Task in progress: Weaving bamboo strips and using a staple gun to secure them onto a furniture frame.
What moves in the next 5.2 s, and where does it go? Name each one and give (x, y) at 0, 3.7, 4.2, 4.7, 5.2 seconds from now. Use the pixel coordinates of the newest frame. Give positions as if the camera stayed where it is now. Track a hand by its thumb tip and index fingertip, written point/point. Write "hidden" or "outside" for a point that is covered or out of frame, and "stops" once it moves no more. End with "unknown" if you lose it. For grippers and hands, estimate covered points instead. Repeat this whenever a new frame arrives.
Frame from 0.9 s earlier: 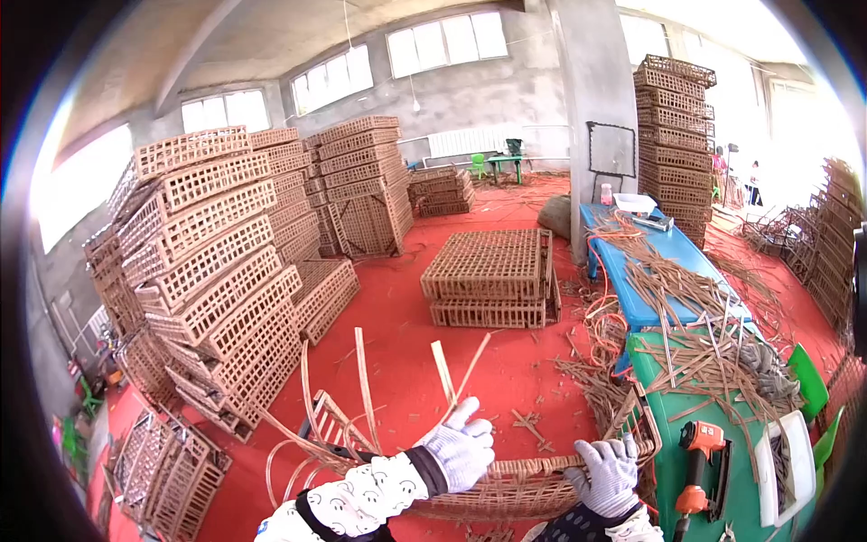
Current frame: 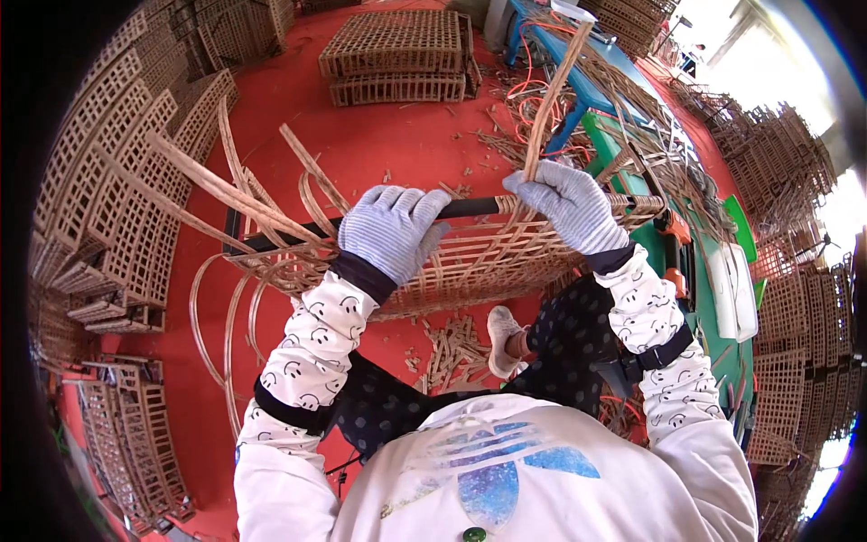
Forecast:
woven bamboo furniture frame: (454, 251) hidden hidden (448, 150) (472, 229)
right hand: (515, 189)/(515, 181) (437, 319)/(432, 320) (433, 316)/(433, 315) (426, 303)/(427, 313) (546, 181)/(550, 166)

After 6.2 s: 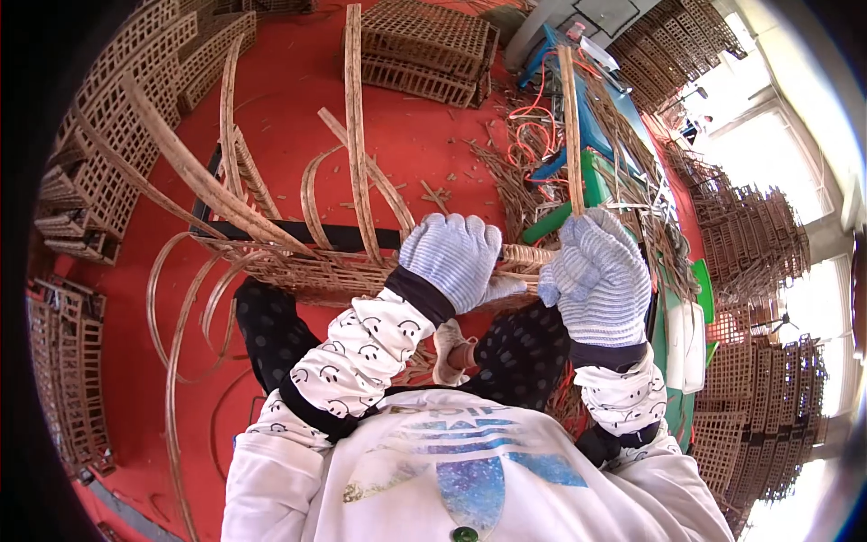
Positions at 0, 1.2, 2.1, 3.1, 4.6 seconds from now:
woven bamboo furniture frame: (406, 271) (458, 273) (405, 246) (444, 260) (427, 253)
left hand: (515, 282)/(477, 245) (490, 260)/(492, 244) (457, 263)/(459, 239) (494, 194)/(489, 168) (466, 189)/(441, 183)
right hand: (589, 220)/(572, 229) (511, 222)/(513, 204) (499, 229)/(499, 215) (491, 244)/(502, 210) (462, 230)/(482, 203)

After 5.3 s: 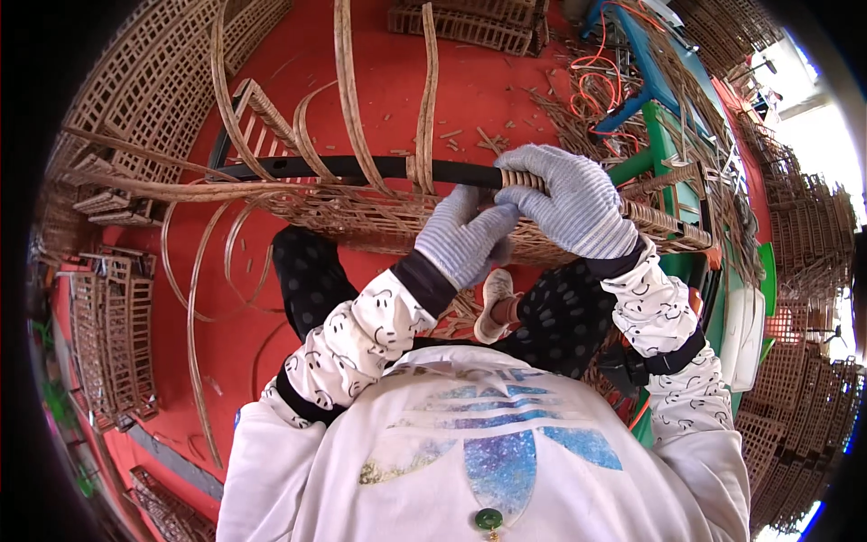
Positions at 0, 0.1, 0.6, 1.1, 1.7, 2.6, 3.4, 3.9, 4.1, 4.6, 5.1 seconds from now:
woven bamboo furniture frame: (433, 210) (433, 209) (468, 212) (460, 216) (526, 218) (461, 237) (449, 245) (447, 237) (461, 237) (521, 227) (573, 230)
orange pneumatic staple gun: (704, 275) (704, 275) (704, 275) (704, 275) (704, 275) (732, 269) (636, 273) (647, 258) (652, 261) (742, 308) (714, 280)
left hand: (508, 213)/(508, 199) (496, 195)/(504, 208) (476, 190)/(479, 173) (497, 170)/(494, 166) (508, 191)/(497, 194) (527, 203)/(507, 200) (530, 209)/(508, 205) (538, 191)/(511, 201) (536, 178)/(511, 193) (493, 230)/(494, 182) (461, 215)/(513, 193)
right hand: (505, 196)/(508, 169) (508, 201)/(507, 169) (488, 197)/(510, 180) (493, 201)/(519, 183) (712, 267)/(725, 271) (749, 340)/(737, 296) (634, 377)/(647, 342) (639, 334)/(641, 294) (640, 334)/(643, 298) (735, 309)/(738, 303) (728, 303)/(731, 308)

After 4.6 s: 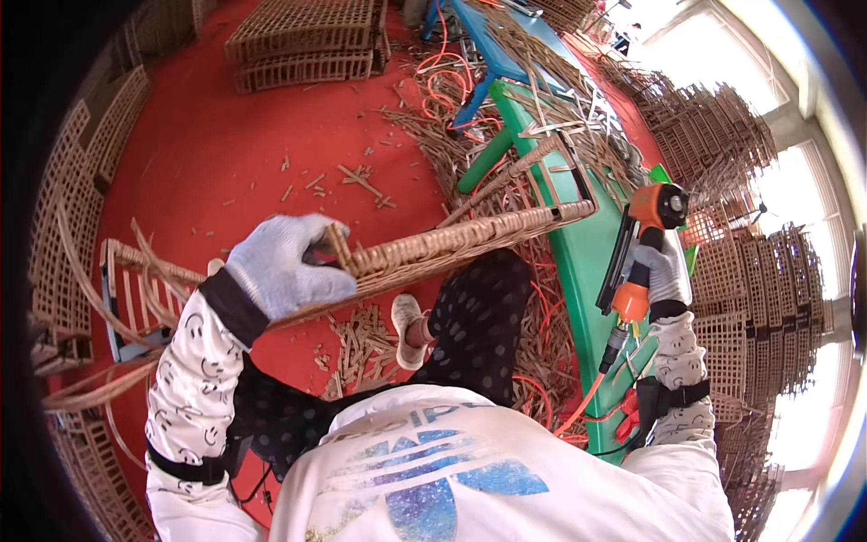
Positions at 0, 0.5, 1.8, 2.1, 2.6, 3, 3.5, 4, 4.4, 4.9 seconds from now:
woven bamboo furniture frame: (373, 271) (432, 247) (338, 289) (338, 293) (326, 274) (348, 249) (327, 277) (313, 292) (318, 303) (292, 323)
orange pneumatic staple gun: (643, 244) (606, 233) stops
yellow-handled cutting pliers: (633, 329) (633, 329) (426, 245) (404, 249) (588, 202) (624, 321) stops
left hand: (345, 287)/(337, 237) (314, 283)/(354, 242) (337, 238)/(341, 234) (338, 245)/(345, 239) (254, 248)/(235, 208) (370, 221)/(343, 209) (369, 210)/(340, 165) (376, 245)/(328, 212) (365, 277)/(325, 237) (376, 287)/(333, 263)
right hand: (635, 249)/(637, 240) (632, 239)/(638, 242) (464, 268)/(444, 204) (438, 262)/(408, 209) (580, 220)/(605, 184) (615, 275)/(634, 261) (369, 156)/(356, 137) (441, 127)/(455, 178) (465, 135)/(476, 191) (400, 176)/(420, 265)

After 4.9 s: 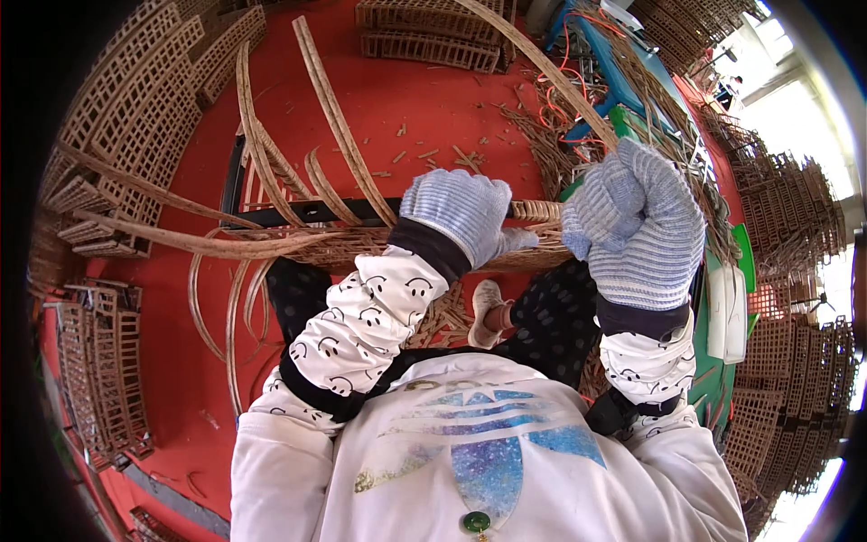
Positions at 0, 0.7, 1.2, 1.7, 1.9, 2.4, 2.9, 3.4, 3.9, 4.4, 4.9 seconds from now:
woven bamboo furniture frame: (454, 237) (480, 230) (495, 220) (490, 235) (488, 236) (492, 238) (531, 234) (522, 231) (496, 244) (476, 244) (456, 244)
left hand: (520, 239)/(484, 208) (520, 246)/(505, 209) (526, 248)/(508, 211) (521, 251)/(506, 216) (519, 256)/(526, 215) (496, 259)/(501, 237) (509, 286)/(514, 249) (505, 282)/(502, 269) (534, 184)/(529, 167) (508, 195)/(498, 170) (529, 270)/(514, 234)
right hand: (625, 139)/(623, 201) (649, 114)/(657, 176) (616, 99)/(619, 161) (621, 89)/(632, 151) (549, 66)/(558, 100) (540, 243)/(544, 219) (508, 242)/(503, 231) (508, 241)/(501, 226) (523, 247)/(526, 210) (513, 247)/(514, 224) (512, 243)/(514, 216)

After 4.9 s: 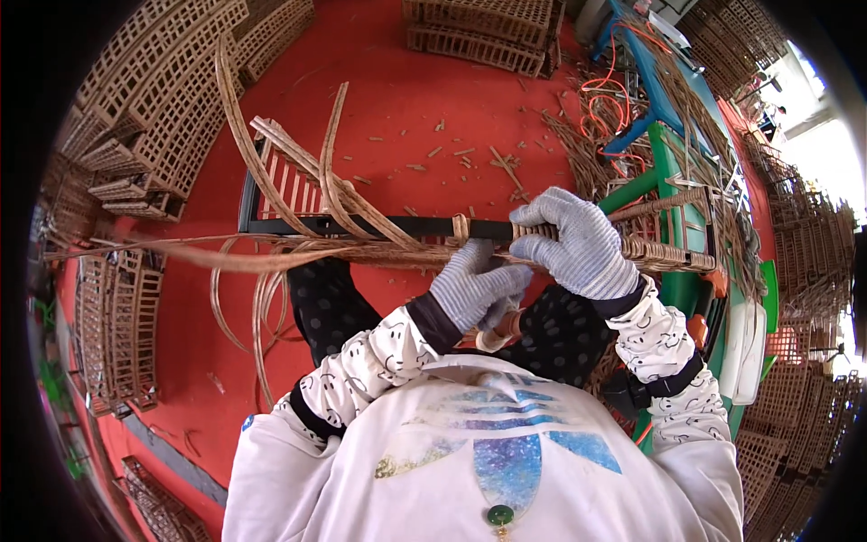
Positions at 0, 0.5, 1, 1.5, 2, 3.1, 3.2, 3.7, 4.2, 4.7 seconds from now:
woven bamboo furniture frame: (461, 244) (479, 251) (492, 238) (529, 243) (519, 250) (483, 243) (487, 244) (568, 238) (568, 236) (501, 241)
orange pneumatic staple gun: (709, 305) (709, 305) (709, 305) (709, 305) (709, 305) (709, 305) (709, 305) (706, 294) (723, 299) (763, 298)
left hand: (530, 278)/(522, 240) (511, 178)/(475, 180) (505, 186)/(472, 190) (481, 296)/(482, 269) (484, 280)/(487, 266) (495, 225)/(490, 222) (493, 222)/(487, 222) (485, 224)/(466, 222) (472, 224)/(467, 221) (496, 230)/(477, 234)
right hand: (517, 249)/(523, 221) (522, 254)/(532, 225) (500, 264)/(511, 237) (489, 256)/(490, 233) (494, 255)/(493, 236) (496, 267)/(518, 237) (510, 265)/(533, 231) (693, 295)/(722, 302) (711, 294)/(732, 299) (743, 350)/(745, 327)

